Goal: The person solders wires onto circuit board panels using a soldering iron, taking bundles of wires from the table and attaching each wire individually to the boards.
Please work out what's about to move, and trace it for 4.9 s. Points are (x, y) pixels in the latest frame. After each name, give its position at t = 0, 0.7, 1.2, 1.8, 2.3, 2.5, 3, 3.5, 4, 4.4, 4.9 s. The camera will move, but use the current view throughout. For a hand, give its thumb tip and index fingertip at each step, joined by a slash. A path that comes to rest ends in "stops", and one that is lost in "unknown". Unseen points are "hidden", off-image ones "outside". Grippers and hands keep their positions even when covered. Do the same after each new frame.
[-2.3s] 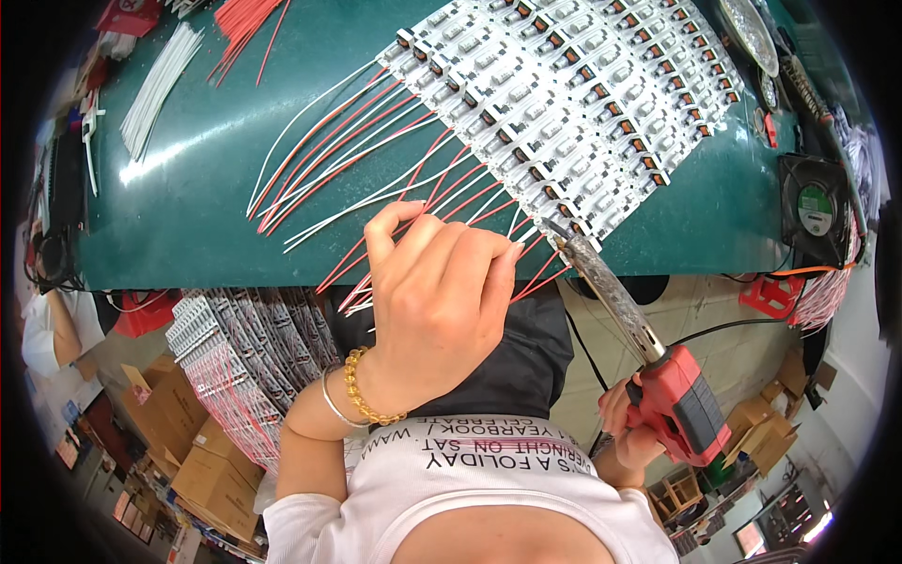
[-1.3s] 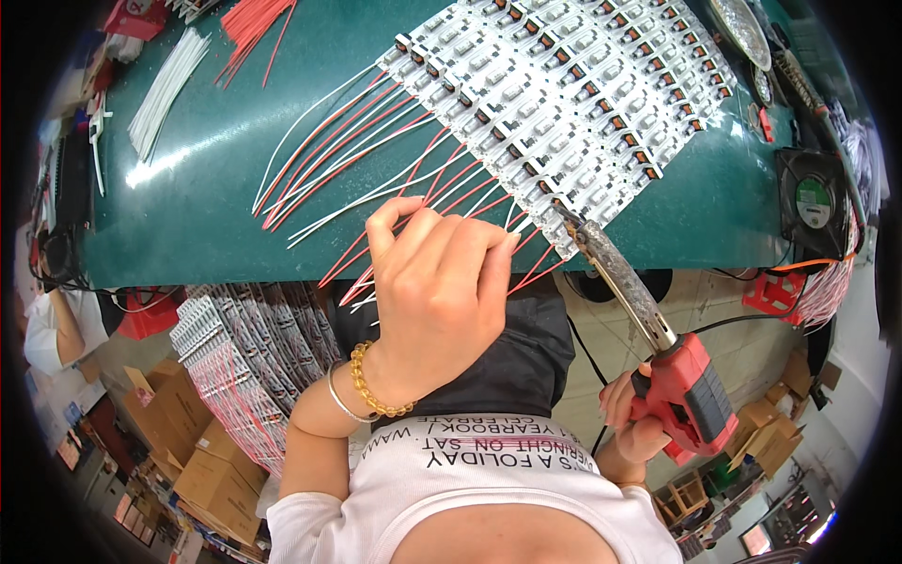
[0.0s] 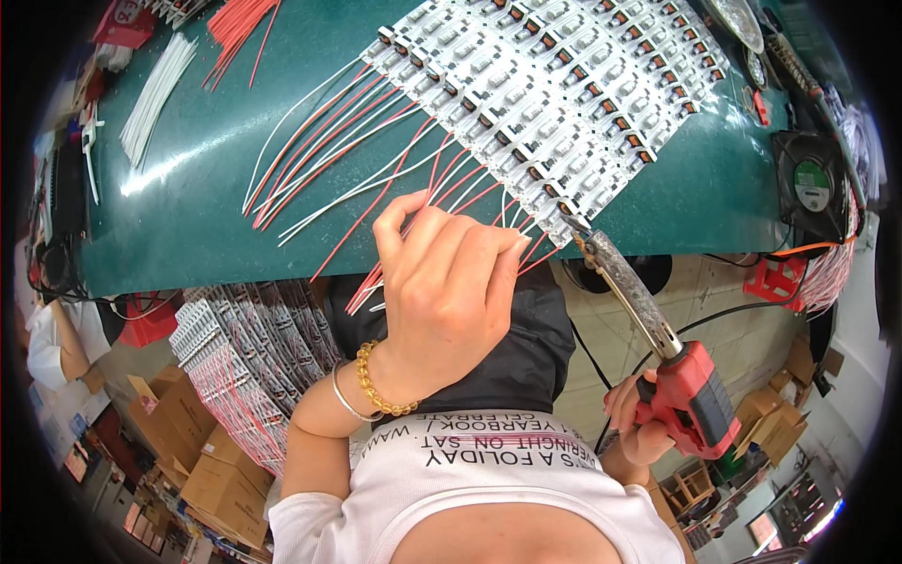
red soldering gun: (675, 365) (664, 369) (679, 367) (571, 172) (576, 259) (602, 270) (685, 274) (718, 269) (738, 190) (661, 158) (672, 174)
white circuit board panel: (554, 85) (554, 85) (554, 85) (579, 53) (568, 82) (568, 94) stops
bunch of white wires: hidden hidden hidden hidden (164, 83) (157, 87) (99, 110) (158, 113) (340, 133) (356, 134) (360, 133)
left hand: (509, 243)/(505, 248) (520, 264)/(521, 264) (521, 264)/(522, 265) (193, 123)/(174, 104) (175, 88)/(174, 82) (165, 88)/(162, 88) (120, 89)/(128, 82) (201, 84)/(196, 90) (400, 81)/(387, 86) (415, 87)/(396, 97) (416, 84)/(397, 94)
right hand: (655, 446)/(641, 354) (640, 444)/(641, 381) (656, 445)/(647, 355) (575, 238)/(607, 198) (573, 297)/(603, 270) (584, 304)/(614, 284) (625, 290)/(653, 275) (651, 304)/(671, 281) (680, 326)/(669, 239) (687, 274)/(647, 205) (673, 298)/(645, 216)

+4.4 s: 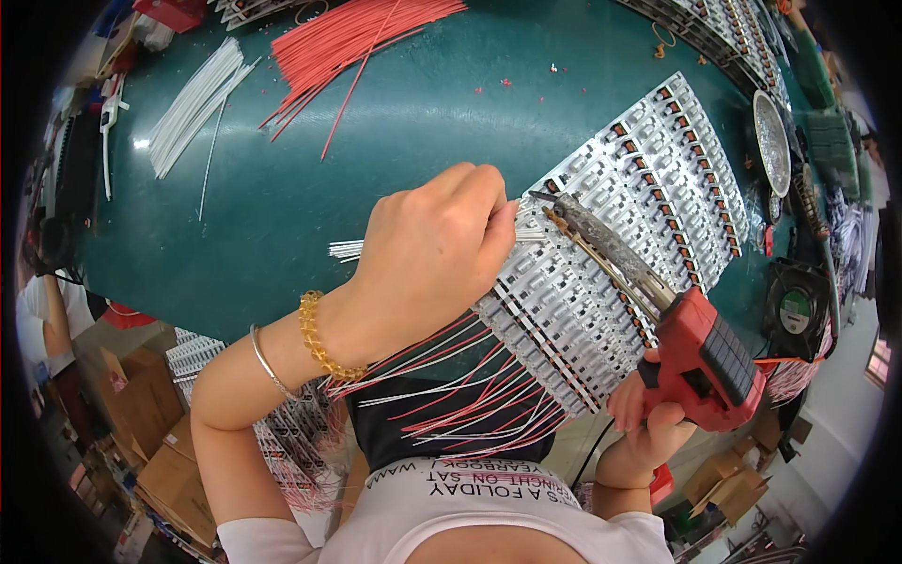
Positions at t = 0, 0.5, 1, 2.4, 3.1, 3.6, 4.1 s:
red soldering gun: (681, 317) (684, 326) (696, 337) (693, 356) (680, 357) (689, 375) (665, 361)
bunch of white wires: (434, 243) (439, 243) (449, 253) (456, 256) (453, 254) (471, 270) (468, 269)
left hand: (498, 208)/(480, 217) (501, 207)/(483, 215) (512, 224)/(505, 218) (520, 239)/(515, 243) (526, 236)/(515, 243) (537, 258)/(532, 259) (530, 249)/(531, 256)
right hand: (676, 418)/(657, 343) (661, 427)/(653, 346) (676, 439)/(662, 345) (667, 449)/(656, 363) (647, 447)/(650, 372) (665, 461)/(653, 375) (647, 446)/(637, 387)

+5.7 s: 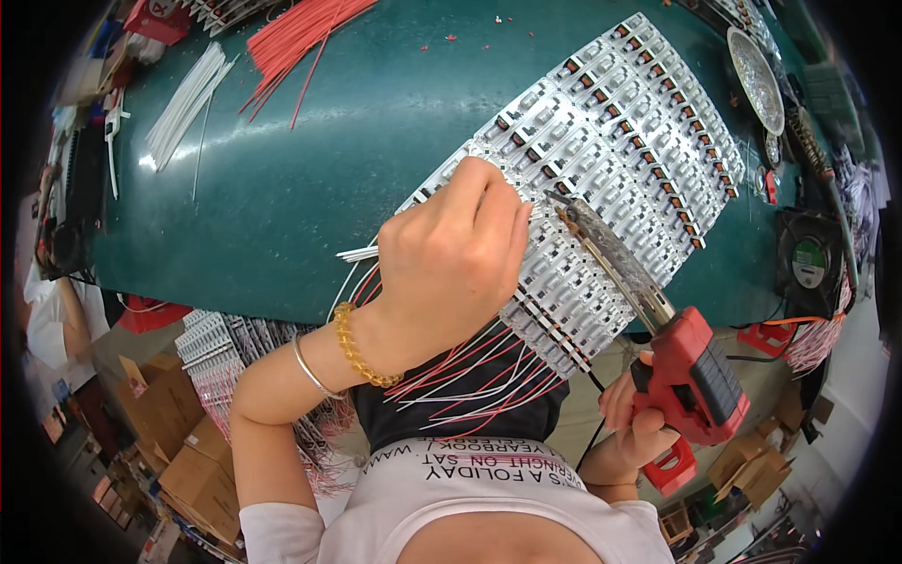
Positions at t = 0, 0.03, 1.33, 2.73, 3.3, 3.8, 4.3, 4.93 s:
red soldering gun: (676, 331) (677, 332) (680, 346) (675, 351) (685, 355) (683, 368) (678, 367) (690, 376)
bunch of white wires: (437, 237) (436, 237) (453, 249) (465, 260) (467, 260) (474, 271) stops
left hand: (514, 212)/(497, 209) (515, 211)/(497, 210) (524, 228)/(512, 236) (533, 244)/(529, 250) (533, 242)/(530, 251) (544, 256)/(535, 259) (544, 255)/(535, 261) (541, 268)/(545, 260)
right hand: (655, 428)/(645, 340) (658, 428)/(646, 340) (662, 431)/(658, 355) (660, 437)/(647, 373) (665, 442)/(657, 359) (666, 449)/(656, 374) (659, 450)/(652, 379) (677, 451)/(658, 378)

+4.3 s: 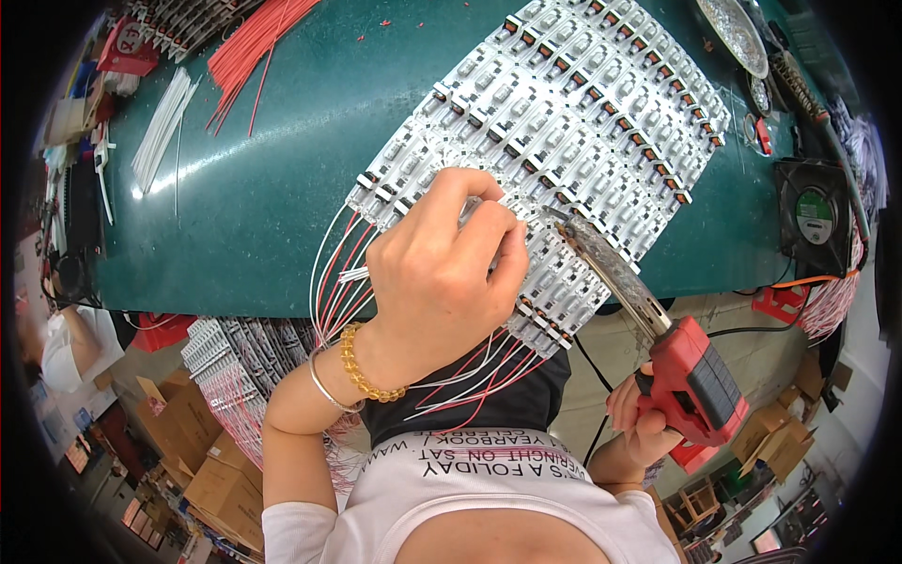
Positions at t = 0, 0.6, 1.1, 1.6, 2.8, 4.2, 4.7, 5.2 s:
red soldering gun: (675, 340) (690, 349) (696, 343) (690, 350) (684, 356) (671, 366) (681, 368) (689, 373)
bunch of white wires: (433, 250) (435, 248) (436, 243) (438, 246) hidden (479, 271) (482, 270) (486, 268)
left hand: (506, 226)/(495, 233) (504, 240)/(505, 230) (504, 245)/(517, 230) (506, 239)/(503, 234) unknown
right hand: (658, 434)/(648, 354) (680, 434)/(656, 353) (676, 429)/(663, 343) (669, 437)/(662, 343) (661, 441)/(654, 351) (662, 443)/(643, 383) (657, 445)/(651, 365) (665, 447)/(660, 364)

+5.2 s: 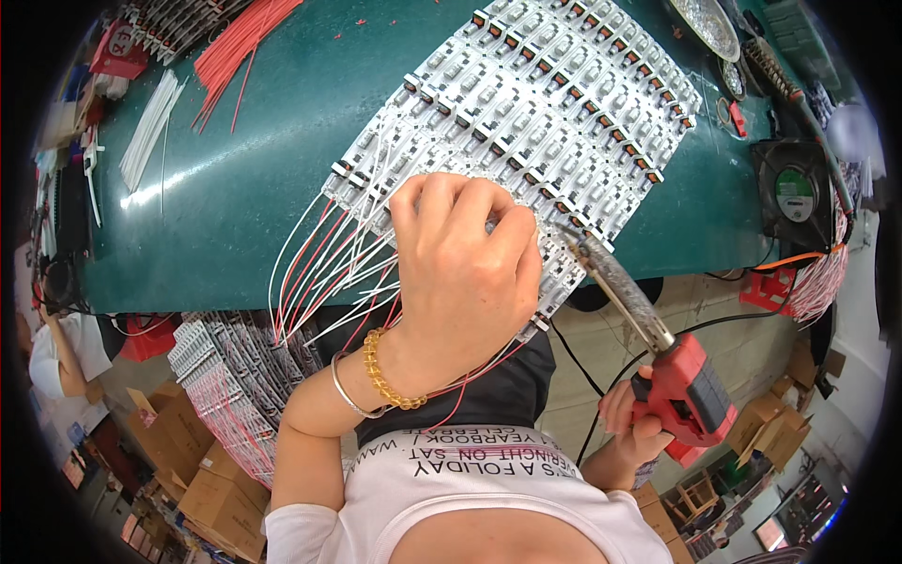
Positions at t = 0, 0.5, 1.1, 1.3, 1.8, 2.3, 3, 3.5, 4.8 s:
red soldering gun: (674, 355) (793, 116) (779, 196) (779, 237) (749, 342) (675, 374) (665, 370) (677, 380) (669, 377)
bunch of white wires: hidden hidden (152, 125) (151, 119) (281, 229) (473, 284) (475, 286) (478, 290) (488, 294)
left hand: (519, 234)/(515, 240) (469, 301)/(465, 301) (170, 111)/(167, 114) (157, 113)/(152, 117) (315, 204)/(309, 187) (525, 266)/(516, 277) (524, 270)/(519, 279) (534, 280)/(531, 279) (529, 275)/(534, 277)
right hand: (655, 433)/(643, 349) (774, 136)/(763, 154) (750, 248)/(755, 211) (746, 290)/(746, 243) (711, 413)/(712, 330) (647, 445)/(644, 360) (637, 446)/(629, 374) (649, 451)/(645, 371) (642, 448)/(637, 379)

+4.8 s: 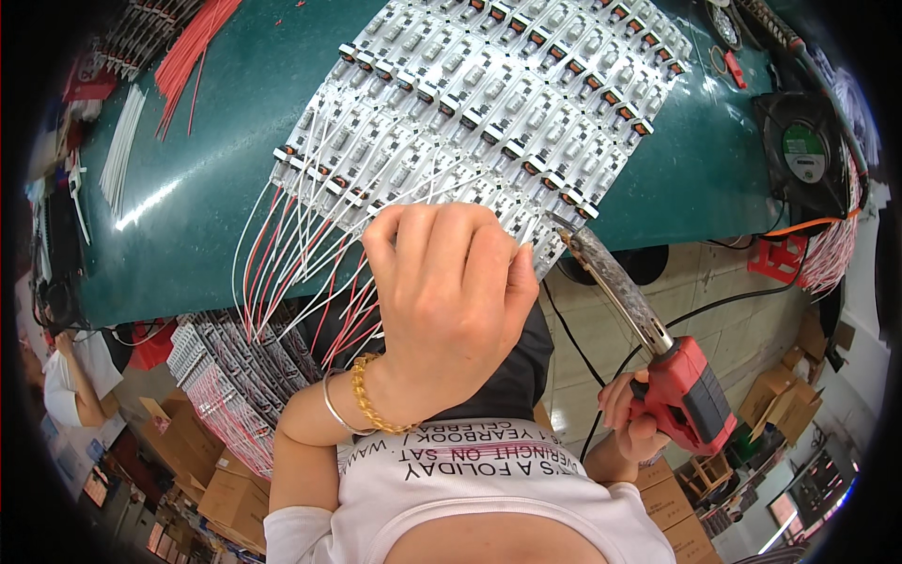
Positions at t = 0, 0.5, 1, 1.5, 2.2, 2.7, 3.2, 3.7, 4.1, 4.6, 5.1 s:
red soldering gun: (672, 360) (681, 363) (697, 373) (669, 368) (708, 360) (722, 281) (712, 263) (731, 271) (746, 271) (644, 171) (598, 155)
bunch of white wires: (451, 275) (452, 276) (461, 281) (470, 278) (452, 272) (120, 130) hidden hidden hidden hidden hidden
bunch of red wires: hidden hidden hidden hidden hidden hidden (200, 38) (158, 2) (188, 82) (287, 156) (283, 160)
left hand: (499, 250)/(500, 252) (500, 248)/(499, 255) (518, 262)/(506, 260) (521, 257)/(520, 263) (518, 273)/(515, 261) (153, 107)/(139, 102) (211, 31)/(207, 33) (188, 21)/(188, 21) (245, 63)/(236, 66) (333, 111)/(310, 121) (331, 122)/(309, 126)
right hand: (642, 441)/(636, 361) (652, 443)/(646, 354) (666, 448)/(658, 357) (644, 448)/(634, 378) (666, 449)/(646, 348) (688, 367)/(683, 279) (667, 349)/(674, 263) (686, 349)/(685, 266) (705, 356)/(699, 270) (642, 342)/(608, 197) (622, 291)/(588, 223)

